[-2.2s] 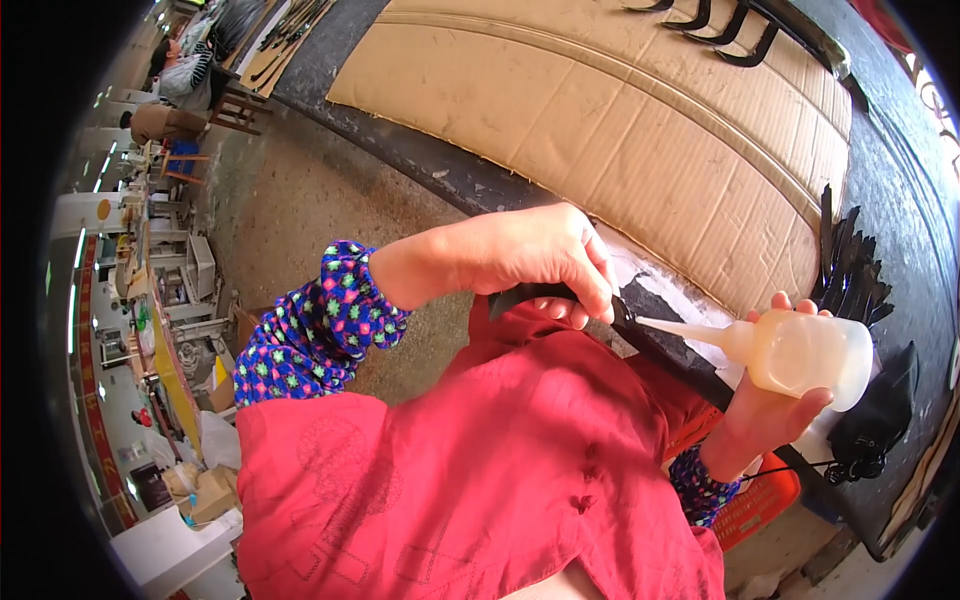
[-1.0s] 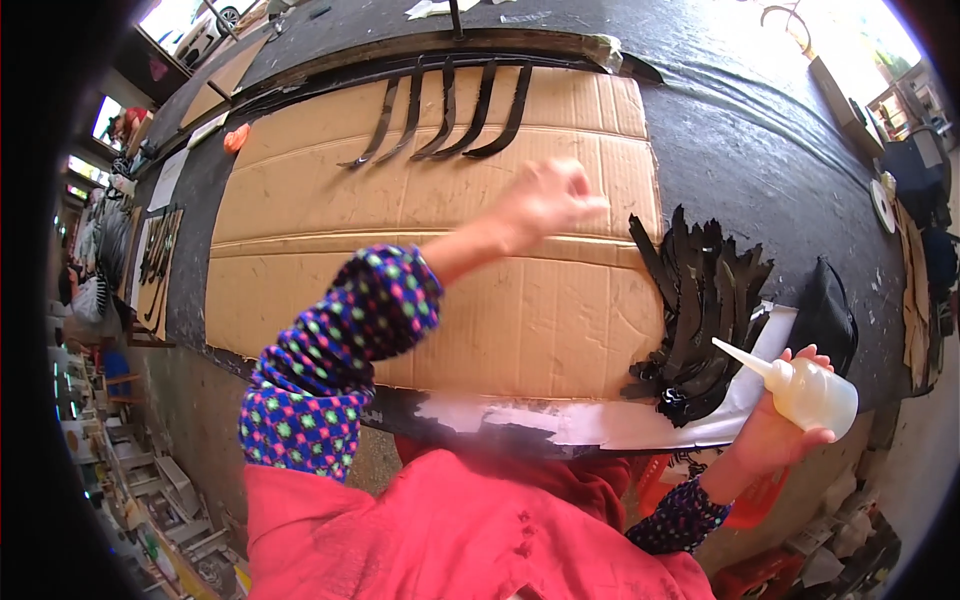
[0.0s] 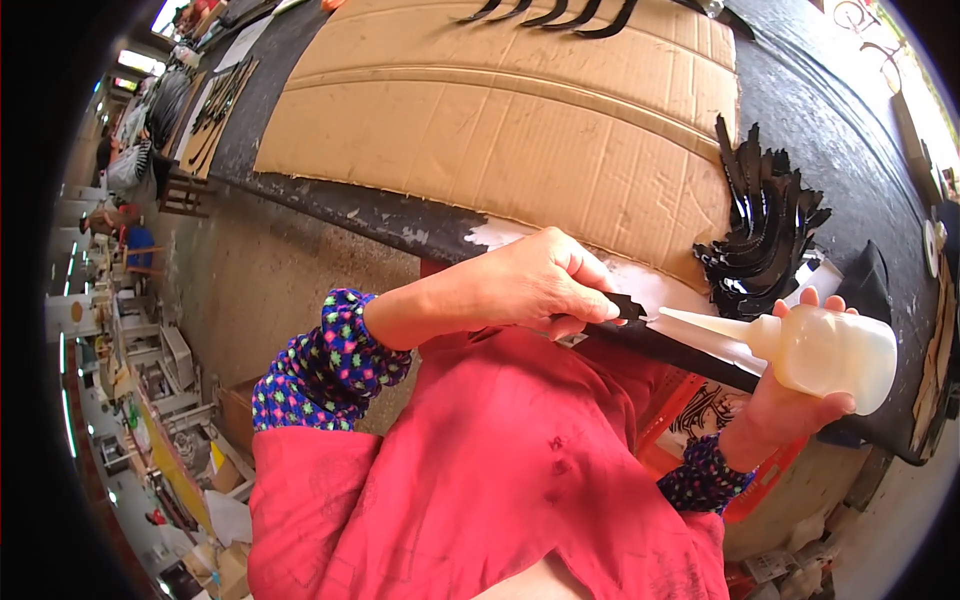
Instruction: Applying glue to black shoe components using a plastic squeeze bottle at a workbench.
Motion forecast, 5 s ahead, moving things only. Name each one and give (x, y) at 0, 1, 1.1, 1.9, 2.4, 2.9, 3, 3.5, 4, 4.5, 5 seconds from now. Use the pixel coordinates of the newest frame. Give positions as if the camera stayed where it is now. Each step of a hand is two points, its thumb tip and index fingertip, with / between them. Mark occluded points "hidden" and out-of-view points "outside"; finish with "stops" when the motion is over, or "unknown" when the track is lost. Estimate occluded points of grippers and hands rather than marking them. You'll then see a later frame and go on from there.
translucent plastic glue squeeze bottle: (828, 354) (803, 348) (807, 350) (803, 336) (805, 340) (803, 343) (803, 342) (802, 339) (801, 336) (806, 336) (788, 322)
curved black shoe strip: (618, 307) (606, 309) (605, 310) (610, 317) (610, 312) (611, 306) (611, 306) (617, 297) (617, 295) (610, 295) (599, 299)
left hand: (618, 312)/(615, 321) (602, 316)/(594, 325) (601, 315)/(593, 325) (605, 324)/(600, 331) (604, 319)/(600, 328) (605, 314)/(601, 323) (604, 311)/(601, 320) (608, 301)/(601, 312) (607, 299)/(602, 311) (602, 299)/(597, 311) (601, 304)/(598, 313)
right hand: (853, 408)/(847, 303) (830, 403)/(821, 291) (832, 401)/(824, 291) (833, 392)/(817, 281) (837, 393)/(820, 285) (836, 391)/(820, 288) unknown

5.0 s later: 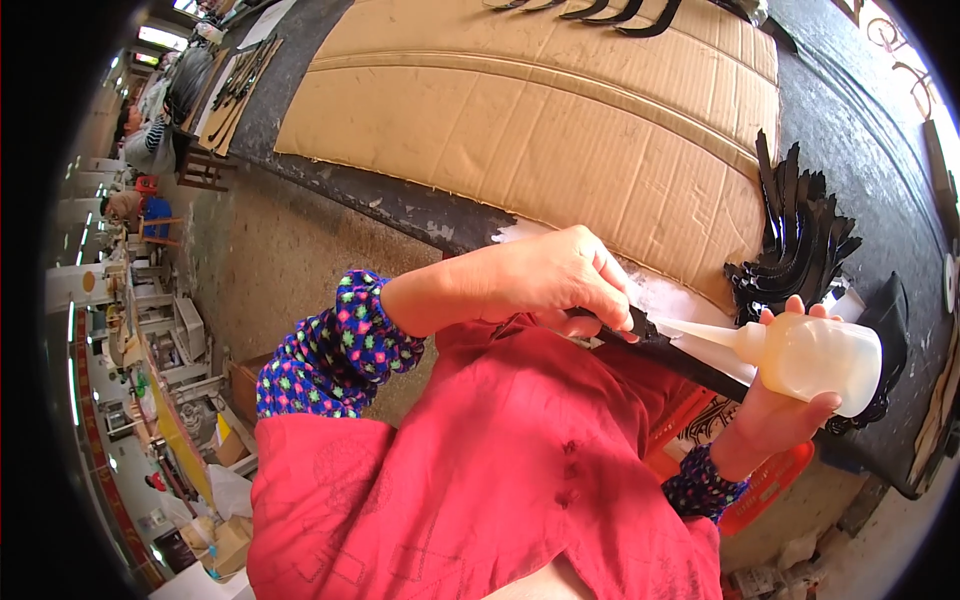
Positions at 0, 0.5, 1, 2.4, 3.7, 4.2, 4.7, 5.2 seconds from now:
translucent plastic glue squeeze bottle: (813, 360) (858, 348) (874, 387) (869, 386) (757, 252) (764, 270) (770, 289) (777, 291)
curved black shoe strip: (631, 318) (596, 111) (679, 41) (688, 22) stops
curved black shoe strip: hidden hidden hidden (626, 121) (491, 251) (496, 278) (492, 278) (482, 279)
left hand: (635, 326)/(629, 333) (652, 74)/(656, 94) (710, 13)/outside (641, 85)/(645, 75) (513, 238)/(523, 225) (527, 278)/(544, 260) (531, 285)/(544, 269) (537, 283)/(547, 263)
right hand: (841, 406)/(832, 312) (877, 383)/(871, 320) (883, 423)/(887, 368) (886, 436)/(890, 359) (799, 295)/(763, 188) unknown

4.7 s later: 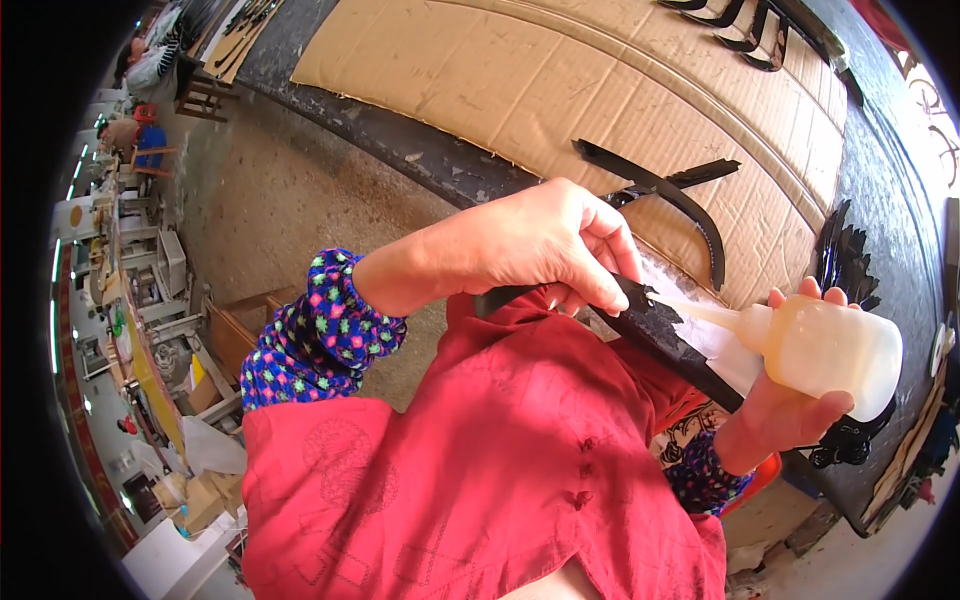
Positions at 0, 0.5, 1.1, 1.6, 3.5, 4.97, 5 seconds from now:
translucent plastic glue squeeze bottle: (828, 352) (832, 354) (828, 350) (826, 355) (818, 374) (865, 425) (865, 432)
curved black shoe strip: (570, 282) (560, 282) (548, 287) (547, 284) (555, 281) outside outside
left hand: (620, 303)/(627, 282) (629, 302)/(633, 277) (632, 311)/(636, 284) (632, 311)/(638, 281) (639, 304)/(644, 276) outside outside
right hand: (851, 405)/(848, 296) (859, 412)/(851, 301) (856, 402)/(846, 295) (853, 405)/(845, 300) (841, 422)/(838, 323) (872, 459)/(881, 405) (870, 465)/(881, 411)

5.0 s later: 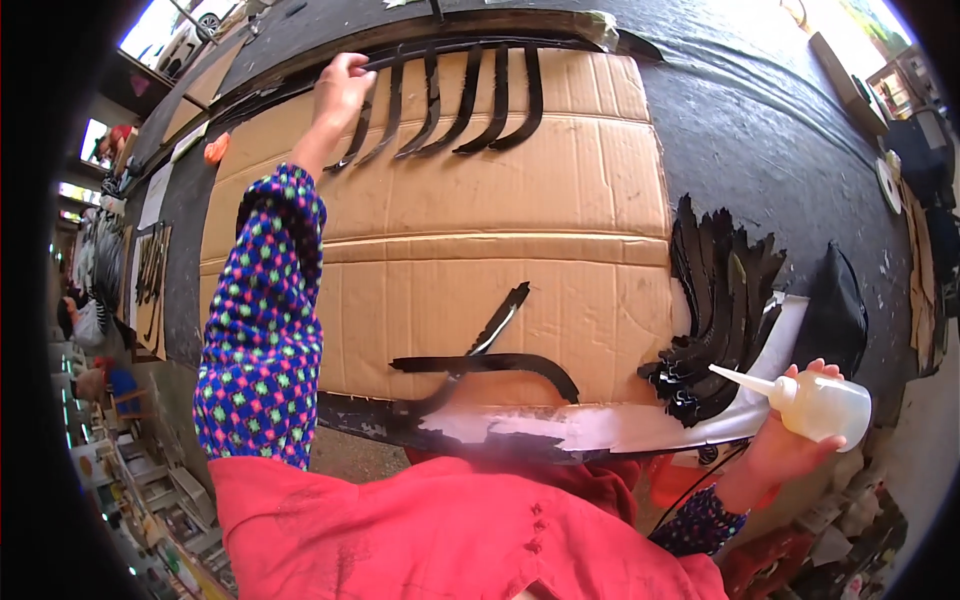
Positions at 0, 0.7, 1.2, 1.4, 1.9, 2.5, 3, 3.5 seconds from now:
translucent plastic glue squeeze bottle: (822, 408) (793, 422) (765, 436) (756, 424) (738, 400) (749, 403) (752, 448) hidden
curved black shoe strip: (375, 64) (307, 170) (307, 170) (307, 170) (307, 170) (307, 170) (307, 170) hidden
curved black shoe strip: (485, 337) (488, 326) (533, 353) (480, 388) (497, 416) (494, 427) (470, 504) (444, 521)
curved black shoe strip: (499, 363) (450, 375) (430, 272) (474, 351) (518, 400) stops
left hand: (373, 77)/(362, 69) (539, 367)/(532, 356) (534, 370)/(535, 356) (545, 479)/(510, 455) (504, 481)/(521, 480) (514, 350)/(497, 348) (517, 482)/(522, 465) (517, 497)/(518, 493)
right hand: (839, 442)/(836, 369) (824, 455)/(812, 382) (802, 471)/(789, 384) (794, 461)/(780, 372) (784, 431)/(747, 349) (798, 433)/(765, 352) (784, 510)/(776, 378) unknown

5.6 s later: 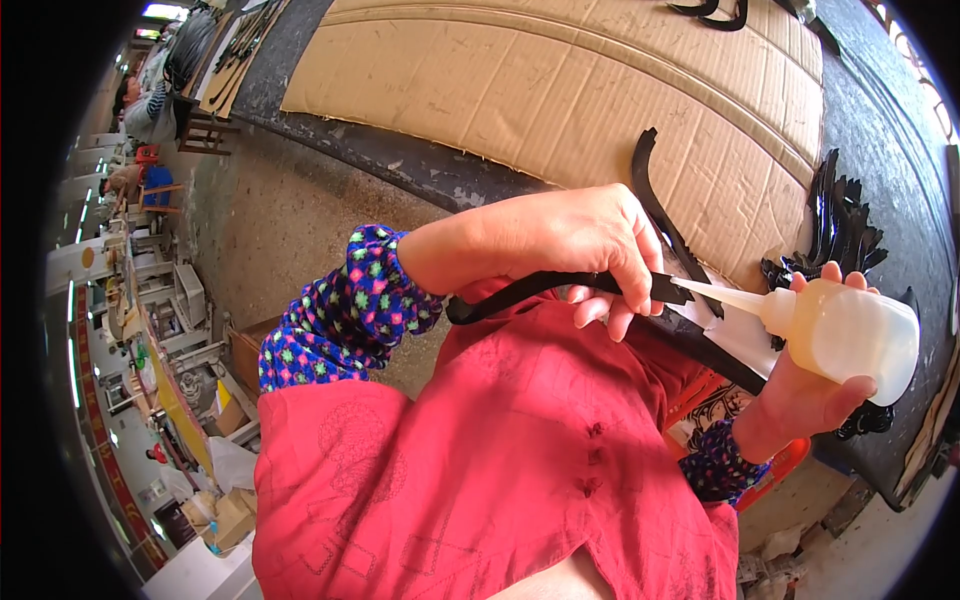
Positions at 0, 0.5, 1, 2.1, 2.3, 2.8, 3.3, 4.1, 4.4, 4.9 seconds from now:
translucent plastic glue squeeze bottle: hidden hidden (849, 348) (842, 345) (845, 340) (795, 311) (793, 311) (790, 311) (786, 302) (865, 319)
curved black shoe strip: hidden (555, 274) (560, 268) (551, 270) (548, 265) (499, 275) (491, 280) (489, 265) (465, 218) outside

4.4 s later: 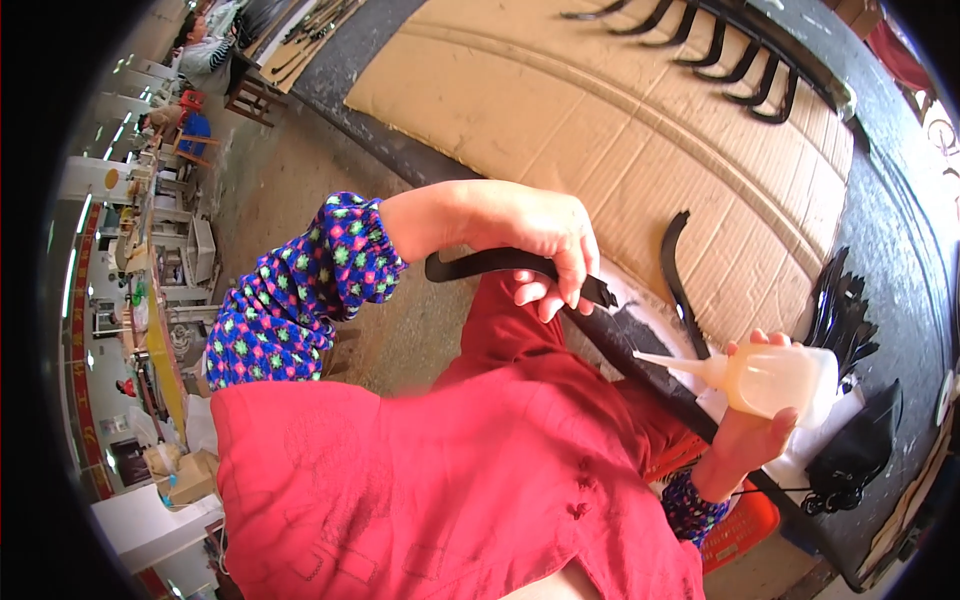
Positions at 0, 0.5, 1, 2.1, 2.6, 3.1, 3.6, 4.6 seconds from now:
translucent plastic glue squeeze bottle: (775, 381) (846, 405) (856, 410) (824, 493) (814, 465) (816, 460) (809, 454) hidden
curved black shoe strip: (513, 259) outside hidden hidden hidden hidden hidden hidden
curved black shoe strip: (677, 285) (677, 285) (677, 285) (613, 344) (603, 344) (600, 335) stops
left hand: (572, 293)/(577, 300) outside outside (666, 385)/(664, 367) (651, 389)/(646, 373) (649, 377)/(647, 367) (647, 371)/(648, 363) (649, 383)/(647, 372)
right hand: (800, 413)/(795, 339) (860, 434)/(862, 380) (869, 438)/(869, 390) (827, 543)/(854, 459) (822, 515)/(842, 419) (827, 507)/(846, 418) (821, 498)/(837, 409) unknown

